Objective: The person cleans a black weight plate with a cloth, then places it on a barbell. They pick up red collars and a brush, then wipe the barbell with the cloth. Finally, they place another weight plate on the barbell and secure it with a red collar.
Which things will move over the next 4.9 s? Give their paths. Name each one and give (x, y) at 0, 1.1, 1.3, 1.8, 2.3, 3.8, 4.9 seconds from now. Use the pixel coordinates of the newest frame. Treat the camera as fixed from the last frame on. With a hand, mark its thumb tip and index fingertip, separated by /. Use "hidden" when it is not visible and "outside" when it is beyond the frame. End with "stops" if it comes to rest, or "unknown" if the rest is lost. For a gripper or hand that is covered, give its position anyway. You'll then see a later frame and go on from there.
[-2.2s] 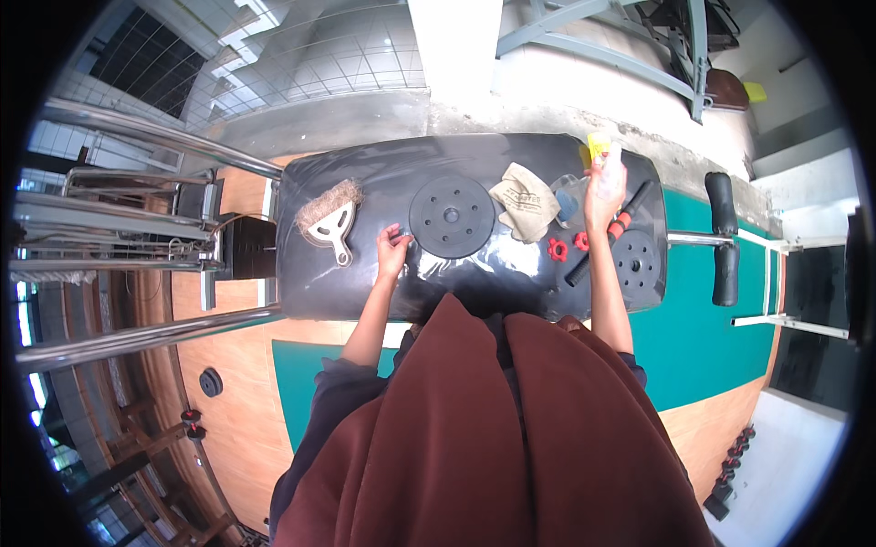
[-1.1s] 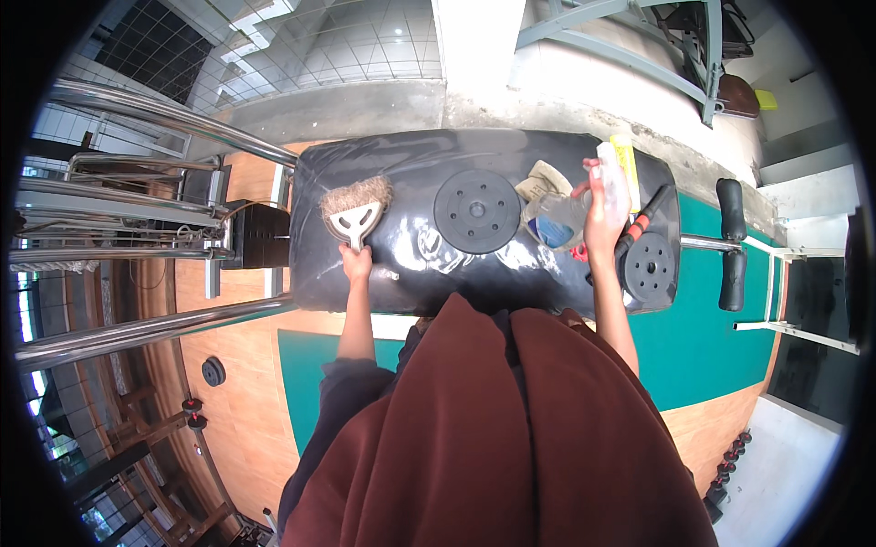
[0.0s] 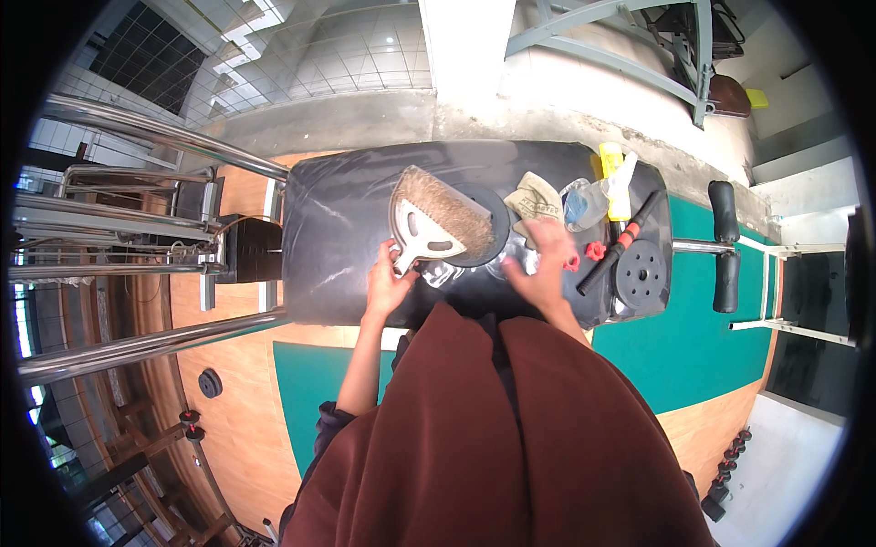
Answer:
black weight plate: (482, 219) (482, 219) (482, 219) (482, 219) (482, 219) (464, 215) (458, 219)
white hand brush with brown bristles: (434, 223) (422, 229) (464, 174) (468, 186) (508, 224) (544, 279) (457, 198)
small grey dustpan: (433, 230) (413, 262) (414, 263) (415, 263) (406, 253) (398, 241) (398, 239)
left hand: (414, 273)/(395, 241) (387, 311)/(380, 284) (386, 311)/(382, 284) (391, 313)/(384, 284) (372, 281)/(365, 264) (460, 174)/(437, 176) (366, 278)/(354, 247)
right hand: (503, 260)/(528, 219) (443, 234)/(433, 227) (467, 194)/(464, 187) (473, 218)/(460, 208) (528, 222)/(515, 215) (565, 285)/(563, 277) (454, 220)/(449, 212)

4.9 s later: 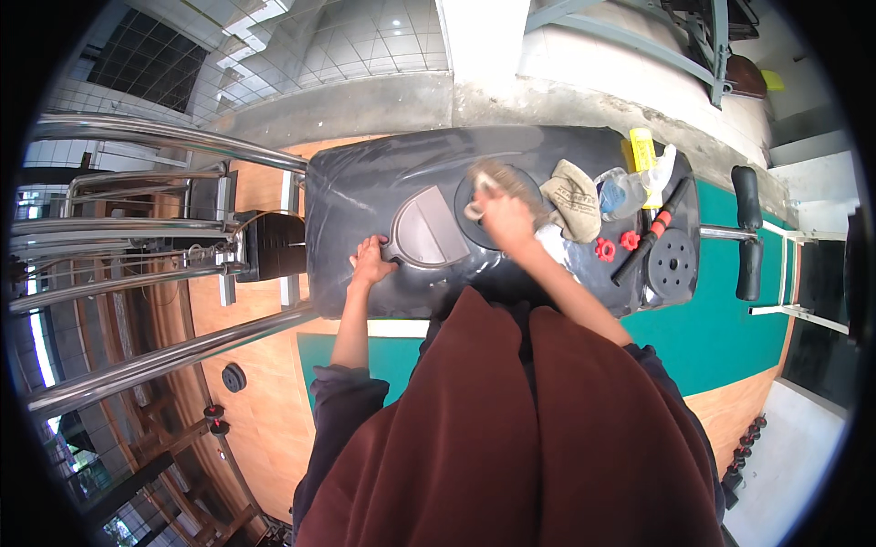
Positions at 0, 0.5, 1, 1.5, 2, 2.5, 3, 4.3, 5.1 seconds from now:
clear spray bottle with blue liquid: (628, 189) (628, 189) (628, 189) (628, 189) (628, 189) (628, 189) (628, 189) (577, 280) (602, 293)
white hand brush with brown bristles: (493, 189) (500, 177) (558, 226) (593, 279) (595, 277) (668, 261) (635, 198) (654, 195) (654, 195)
beige cloth: (574, 200) (574, 200) (574, 200) (574, 200) (574, 200) (584, 200) (586, 237) (586, 227) (586, 227)
left hand: (396, 271)/(381, 239) (394, 259)/(388, 238) (404, 254)/(388, 215) (515, 253)/(511, 193) (563, 241)/(547, 183) (563, 216)/(571, 181) (559, 253)/(563, 212) (459, 251)/(442, 227) (477, 248)/(461, 223)
right hand: (489, 212)/(483, 203) (490, 199)/(486, 189) (578, 206)/(565, 201) (623, 272)/(614, 262) (620, 254)/(616, 253) (696, 264)/(696, 261) (659, 196)/(669, 207) (544, 247)/(541, 248) (580, 263)/(576, 253)

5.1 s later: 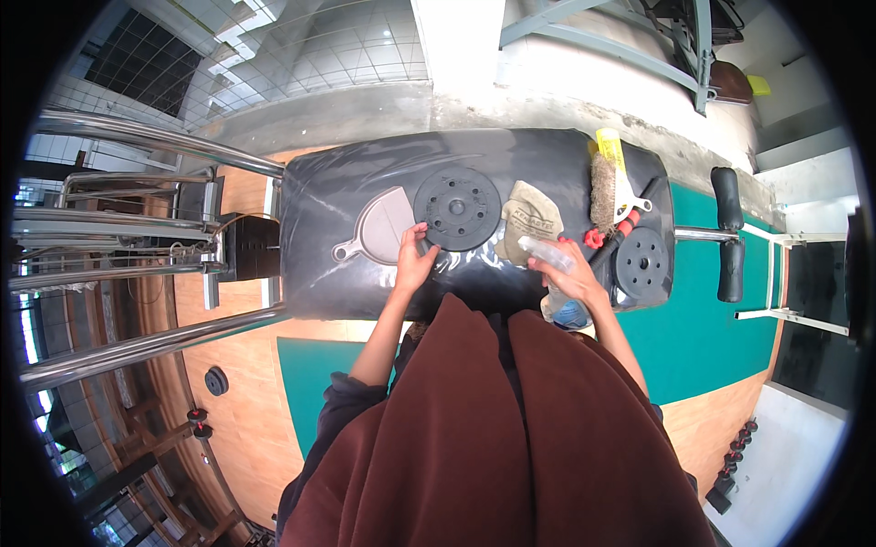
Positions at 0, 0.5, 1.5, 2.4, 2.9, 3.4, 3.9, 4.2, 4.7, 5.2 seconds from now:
black weight plate: (456, 208) (456, 208) (456, 208) (456, 208) (456, 208) (456, 208) (456, 208) (456, 208) (459, 205) (497, 218)
clear spray bottle with blue liquid: (560, 290) (583, 179) stops
beige cloth: (530, 222) (530, 222) (461, 162) (416, 201) (428, 228) (461, 241) (423, 181) (481, 210) (572, 256) (543, 192)
left hand: (438, 248)/(423, 225) (438, 247)/(399, 218) (447, 258)/(394, 208) (451, 262)/(396, 221) (442, 259)/(400, 212) (449, 253)/(417, 213) (449, 252)/(414, 214) (449, 249)/(413, 210) (470, 256)/(457, 209) (494, 249)/(475, 215)
right hand: (533, 258)/(531, 249) (588, 147)/(603, 143) (474, 184)/(472, 150) (449, 219)/(426, 201) (460, 248)/(434, 232) (490, 252)/(464, 242) (443, 196)/(428, 180) (496, 231)/(486, 208) (580, 243)/(558, 238) (529, 193)/(534, 173)

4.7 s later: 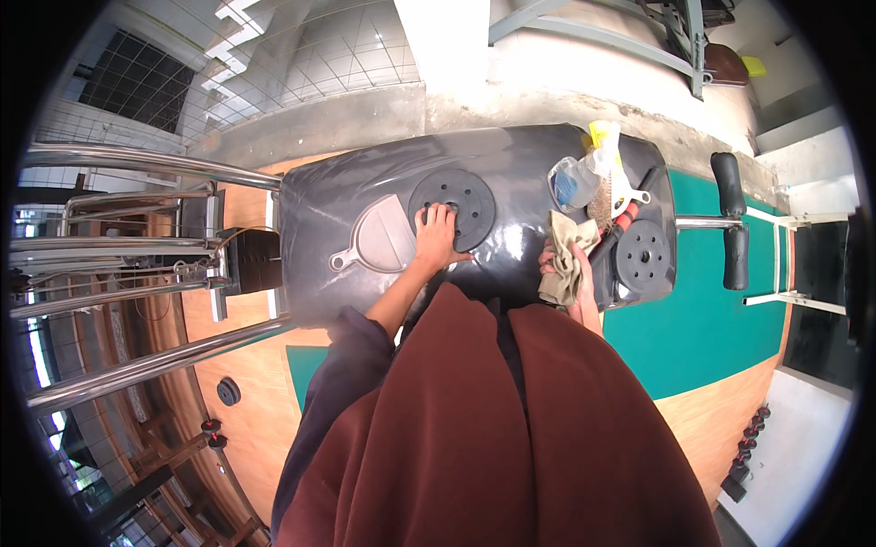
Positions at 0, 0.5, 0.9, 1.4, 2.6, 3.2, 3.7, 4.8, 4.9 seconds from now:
black weight plate: (453, 209) (491, 223) (485, 245) (470, 240) (449, 207) (440, 178) (462, 230) (424, 207) (421, 201)
beige cloth: (567, 256) (534, 197) (508, 220) (487, 195) (483, 184) (491, 261) (556, 180) (525, 218) (525, 218)
left hand: (468, 259)/(452, 212) (489, 253)/(469, 218) (494, 259)/(478, 229) (478, 256)/(470, 232) (413, 190)/(445, 176) (360, 192)/(401, 158) (385, 241)/(428, 209) (369, 231)/(400, 209) (367, 225)/(396, 204)
right hand: (577, 241)/(554, 236) (520, 194)/(525, 174) (508, 226)/(501, 205) (484, 208)/(485, 186) (477, 204)/(485, 170) (485, 258)/(491, 246) (540, 159)/(524, 153) (592, 136)/(593, 124) (586, 152)/(582, 137)

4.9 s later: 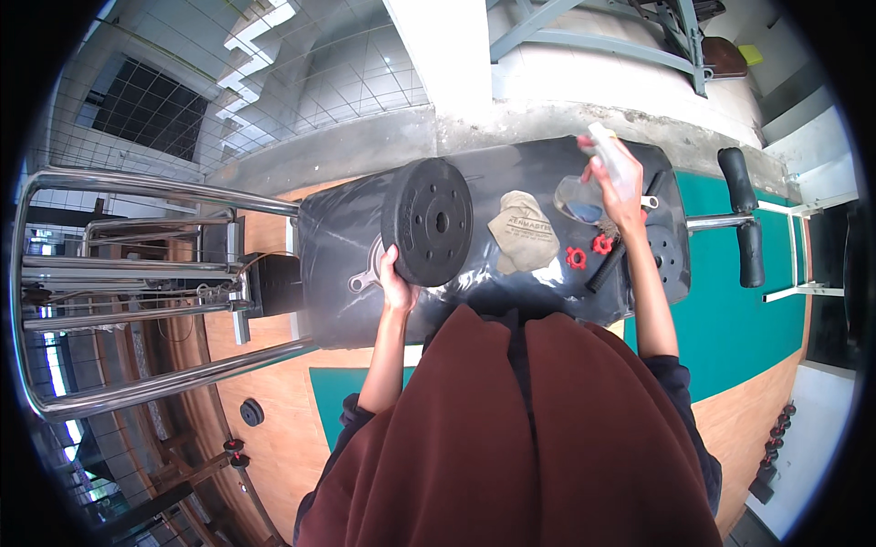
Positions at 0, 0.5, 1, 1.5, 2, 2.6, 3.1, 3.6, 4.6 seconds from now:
black weight plate: (430, 222) (437, 218) (428, 217) (422, 225) (418, 237) (436, 212) (457, 213) (449, 226) (436, 217)
clear spray bottle with blue liquid: (589, 190) (525, 271) (572, 288) (582, 191) stops
beige cloth: (523, 232) (523, 232) (523, 232) (523, 232) (523, 232) (431, 259) (427, 244) (459, 200) (485, 240)
left hand: (381, 246)/(408, 225) (376, 245)/(406, 219) (363, 246)/(390, 218) (371, 253)/(395, 228) (361, 264)/(387, 236) (363, 248)/(404, 220) (391, 240)/(429, 214) (390, 256)/(424, 218) (351, 265)/(387, 215)
right hand: (584, 162)/(579, 148) (490, 257)/(491, 258) (539, 263)/(541, 265) (578, 150)/(592, 147) (548, 227)/(588, 202) (461, 254)/(446, 229) (443, 243)/(420, 218) (465, 205)/(450, 174) (493, 234)/(485, 202)

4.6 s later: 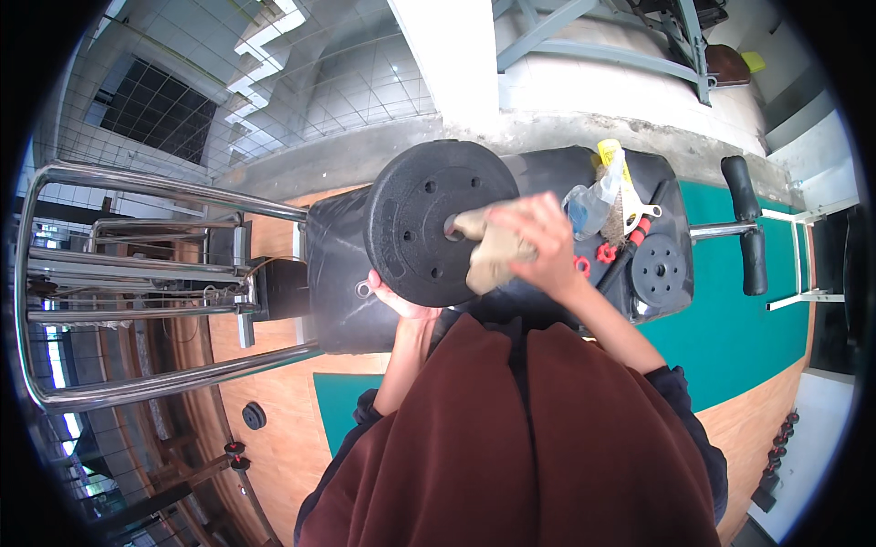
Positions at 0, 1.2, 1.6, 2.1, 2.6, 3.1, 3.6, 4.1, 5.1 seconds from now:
black weight plate: (443, 224) (432, 232) (380, 279) (315, 298) (416, 289) (410, 352) (446, 324) (483, 277) (329, 353)
white hand brush with brown bristles: (627, 205) (627, 205) (627, 205) (627, 205) (627, 205) (627, 205) (627, 205) (623, 213) (323, 240)
beige cloth: (491, 246) (538, 246) (525, 250) (529, 244) (532, 250) (529, 249) stops
left hand: (359, 269)/(395, 221) (399, 275)/(420, 242) (374, 305)/(374, 297) (305, 321)/(311, 298) (400, 310)/(409, 301) (405, 375)/(409, 360) (437, 352)/(442, 330) (470, 308)/(480, 290) (330, 379)/(334, 365)
right hand: (499, 241)/(492, 209) (525, 239)/(538, 214) (511, 244)/(529, 207) (518, 261)/(523, 241) (566, 286)/(568, 277) (540, 257)/(543, 233) (580, 249)/(584, 239) (647, 219)/(648, 208) (348, 226)/(352, 226)

